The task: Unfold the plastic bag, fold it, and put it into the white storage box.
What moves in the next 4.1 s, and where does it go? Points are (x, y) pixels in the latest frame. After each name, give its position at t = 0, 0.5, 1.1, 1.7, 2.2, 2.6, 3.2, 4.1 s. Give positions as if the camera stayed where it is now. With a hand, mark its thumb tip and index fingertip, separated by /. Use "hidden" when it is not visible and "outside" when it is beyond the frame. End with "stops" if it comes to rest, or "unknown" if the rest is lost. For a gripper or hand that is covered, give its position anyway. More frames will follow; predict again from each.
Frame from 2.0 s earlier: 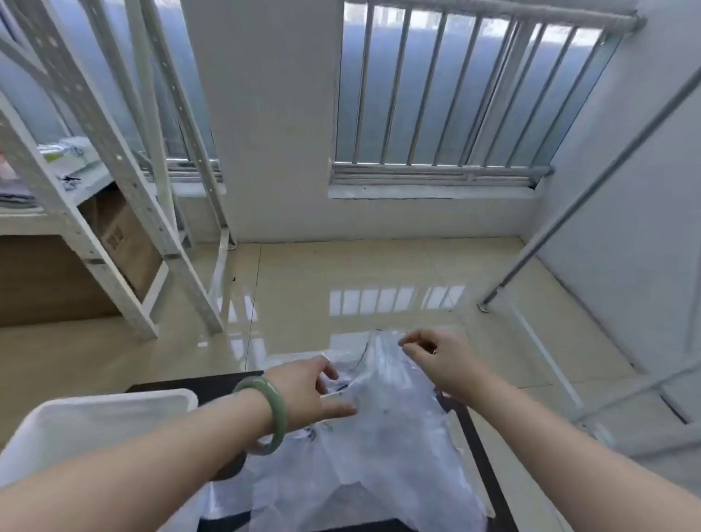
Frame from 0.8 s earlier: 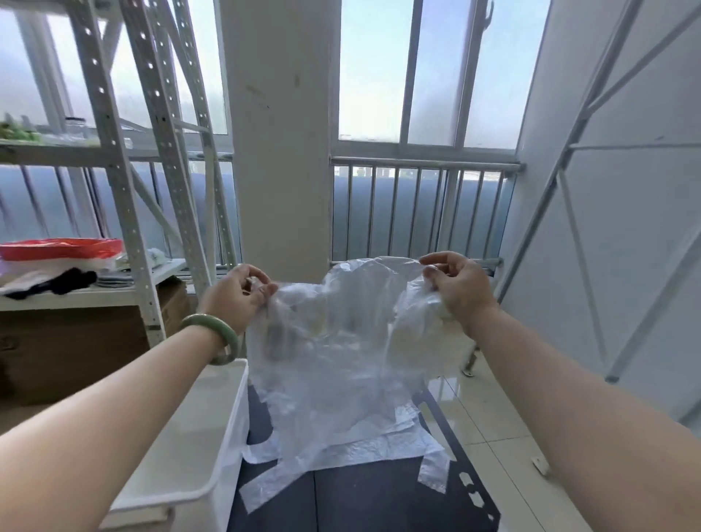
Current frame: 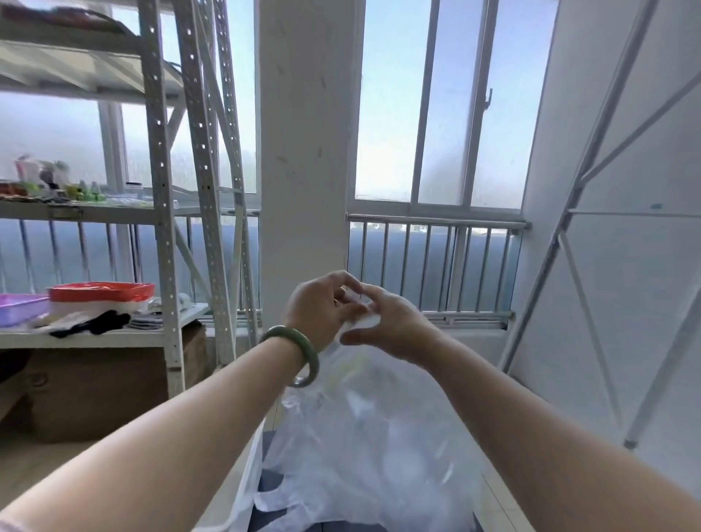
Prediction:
translucent smiley-face plastic bag: (372, 433) (389, 395) (380, 411) (378, 391) (379, 376) (387, 394) (408, 413) (406, 411)
left hand: (367, 306)/(364, 291) (325, 322)/(318, 303) (317, 309)/(316, 309) (315, 338)/(317, 336) (379, 366)/(371, 356) (329, 335)/(327, 330) (293, 336)/(290, 316) (306, 351)/(308, 332)
right hand: (338, 337)/(344, 286) (415, 292)/(415, 292) (434, 300)/(445, 275) (432, 312)/(428, 311) (437, 324)/(432, 316) (467, 326)/(462, 320) (485, 327)/(482, 327) (487, 335)/(484, 333)

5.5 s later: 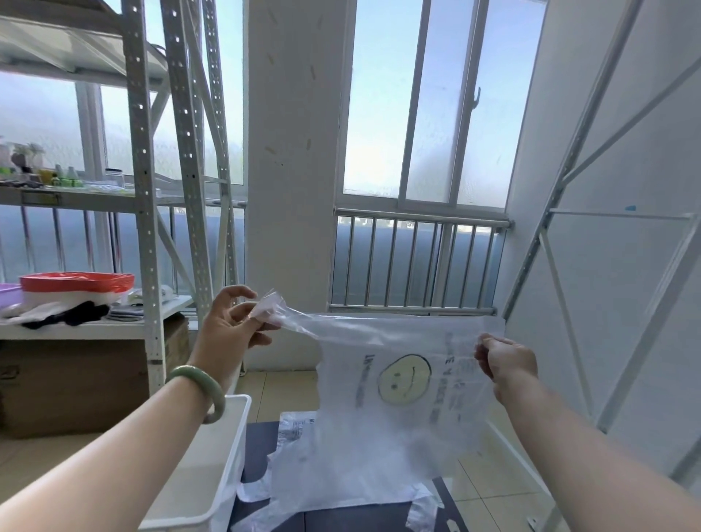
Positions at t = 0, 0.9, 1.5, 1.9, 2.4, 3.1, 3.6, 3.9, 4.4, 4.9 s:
translucent smiley-face plastic bag: (396, 404) (399, 408) (398, 404) (393, 395) (382, 398) (317, 405) (331, 437) (349, 426) (316, 383) (304, 380)
left hand: (267, 309)/(261, 296) (259, 327)/(271, 333) (258, 324)/(255, 311) (236, 314)/(242, 313) (373, 336)/(356, 296) (278, 296)/(280, 307) (321, 330)/(307, 268) (324, 311)/(316, 323) (249, 305)/(253, 316) (227, 310)/(231, 323)
right hand: (481, 339)/(480, 337) (485, 325)/(485, 336) (489, 315)/(487, 328) (493, 310)/(485, 319) (384, 287)/(384, 291) (422, 308)/(424, 314) (371, 329)/(371, 299) (375, 320)/(381, 285) (462, 297)/(426, 308) (428, 340)/(416, 320)

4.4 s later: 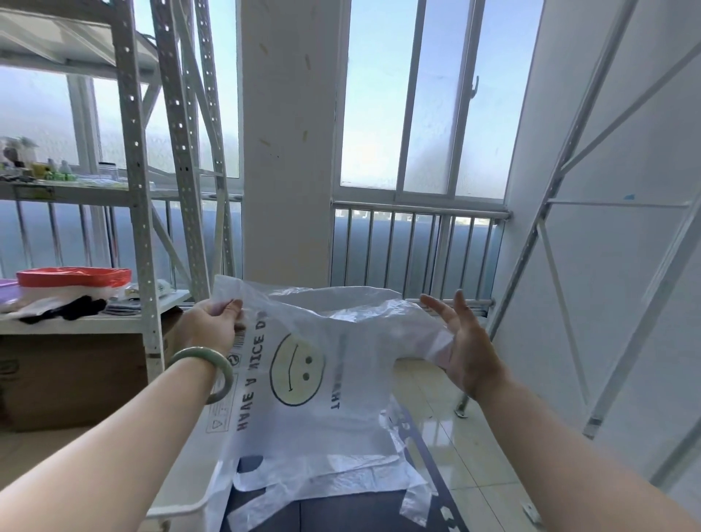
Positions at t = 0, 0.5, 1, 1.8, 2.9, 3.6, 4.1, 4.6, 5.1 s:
translucent smiley-face plastic bag: (307, 373) (294, 370) (273, 375) (288, 376) (339, 366) (338, 405) (331, 384) (336, 390) (347, 394)
left hand: (239, 296)/(243, 307) (217, 301)/(221, 313) (209, 302)/(211, 313) (209, 306)/(214, 316) (239, 311)/(240, 317) (312, 344)/(320, 346) (287, 332)/(298, 330) (275, 339)/(279, 340) (287, 347)/(285, 354)
right hand: (452, 286)/(417, 297) (418, 328)/(407, 309) (430, 355)/(419, 360) (445, 309)/(441, 310) (418, 301)/(415, 305) (396, 293)/(403, 285) (388, 356)/(387, 344) (408, 352)/(404, 347) (412, 354)/(409, 352)

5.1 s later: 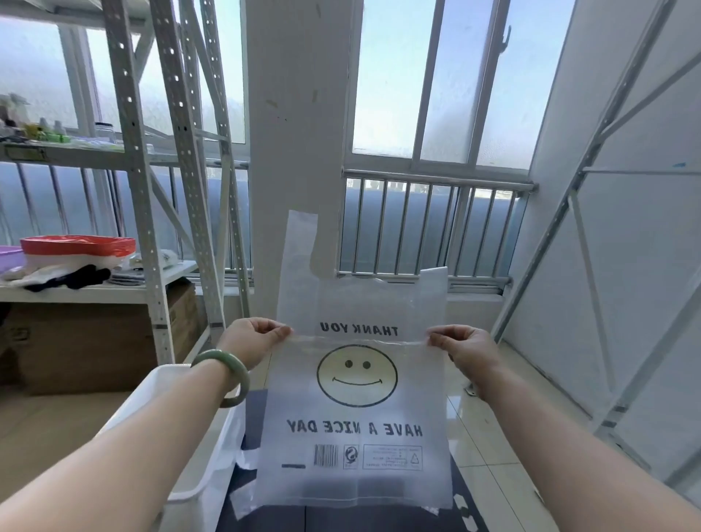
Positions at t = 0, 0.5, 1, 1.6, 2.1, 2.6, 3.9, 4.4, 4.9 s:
translucent smiley-face plastic bag: (357, 378) (365, 354) (362, 375) (366, 459) (363, 465) (362, 467) (360, 465) (346, 456) (379, 501)
left hand: (291, 326)/(289, 333) (297, 316)/(300, 325) (289, 374)/(300, 380) (302, 473)/(301, 490) (296, 493)/(293, 480) (334, 510)/(340, 474) (362, 517)/(338, 480) (354, 507)/(369, 505) (326, 519)/(338, 526)
right hand: (431, 337)/(427, 334) (434, 319)/(432, 322) (431, 369)/(431, 383) (432, 484)/(431, 494) (433, 496)/(436, 486) (429, 492)/(436, 484) (421, 498)/(427, 492) (408, 477)/(395, 475) (408, 481)/(404, 463)

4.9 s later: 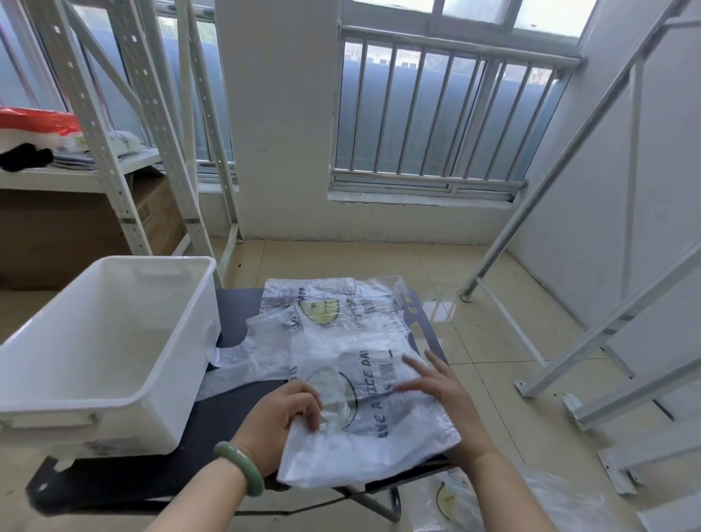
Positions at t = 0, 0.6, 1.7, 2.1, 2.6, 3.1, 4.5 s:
translucent smiley-face plastic bag: (364, 406) (349, 381) (346, 380) (353, 379) (352, 387) (350, 383) (171, 273)
left hand: (306, 419)/(317, 428) (302, 383)/(291, 353) (313, 392)/(317, 358) (319, 393)/(317, 382) (317, 389)/(302, 359) (315, 373)/(307, 372) (74, 274)/(56, 254)
right hand: (399, 388)/(395, 369) (392, 392)/(398, 391) (380, 370)/(396, 343) (331, 411)/(337, 365) (373, 391)/(393, 360) (372, 390)/(391, 360) (268, 249)/(281, 215)

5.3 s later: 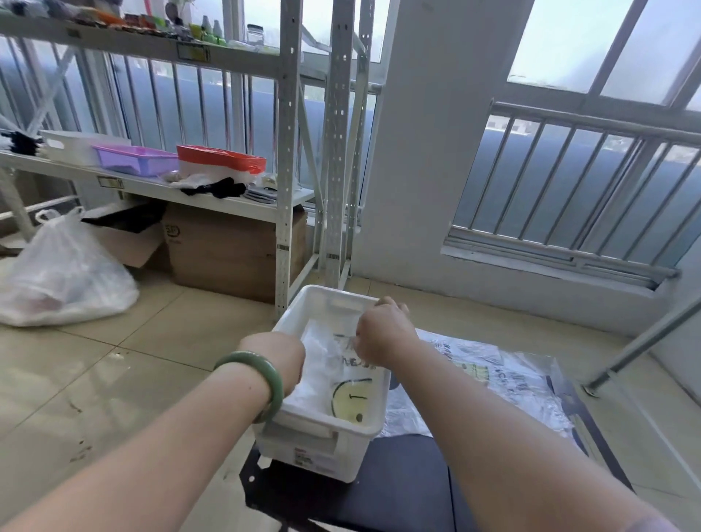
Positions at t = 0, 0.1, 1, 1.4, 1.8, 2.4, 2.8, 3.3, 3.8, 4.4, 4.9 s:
translucent smiley-face plastic bag: (332, 378) (330, 381) (340, 391) (345, 396) stops
translucent smiley-face plastic bag: (476, 382) (476, 382) (476, 382) (476, 382) (476, 382) (522, 404) (520, 406) (490, 444) (482, 432) (468, 427) (466, 436)
left hand: (283, 368)/(290, 375) (279, 375)/(283, 384) (450, 330)/(453, 329) (460, 435)/(457, 399) (461, 435)/(456, 415) (471, 412)/(424, 381) (475, 421)/(448, 404) (416, 415)/(404, 377) (508, 526)/(496, 459) (507, 502)/(508, 467) (503, 527)/(511, 486)
right hand: (359, 332)/(365, 341) (359, 341)/(364, 348) (500, 346)/(486, 339) (513, 431)/(499, 393) (489, 436)/(465, 409) (573, 339)/(568, 329) (618, 384)/(619, 375) (602, 478)/(591, 464) (582, 473)/(588, 471) (621, 501)/(652, 489) (536, 468)/(547, 444)

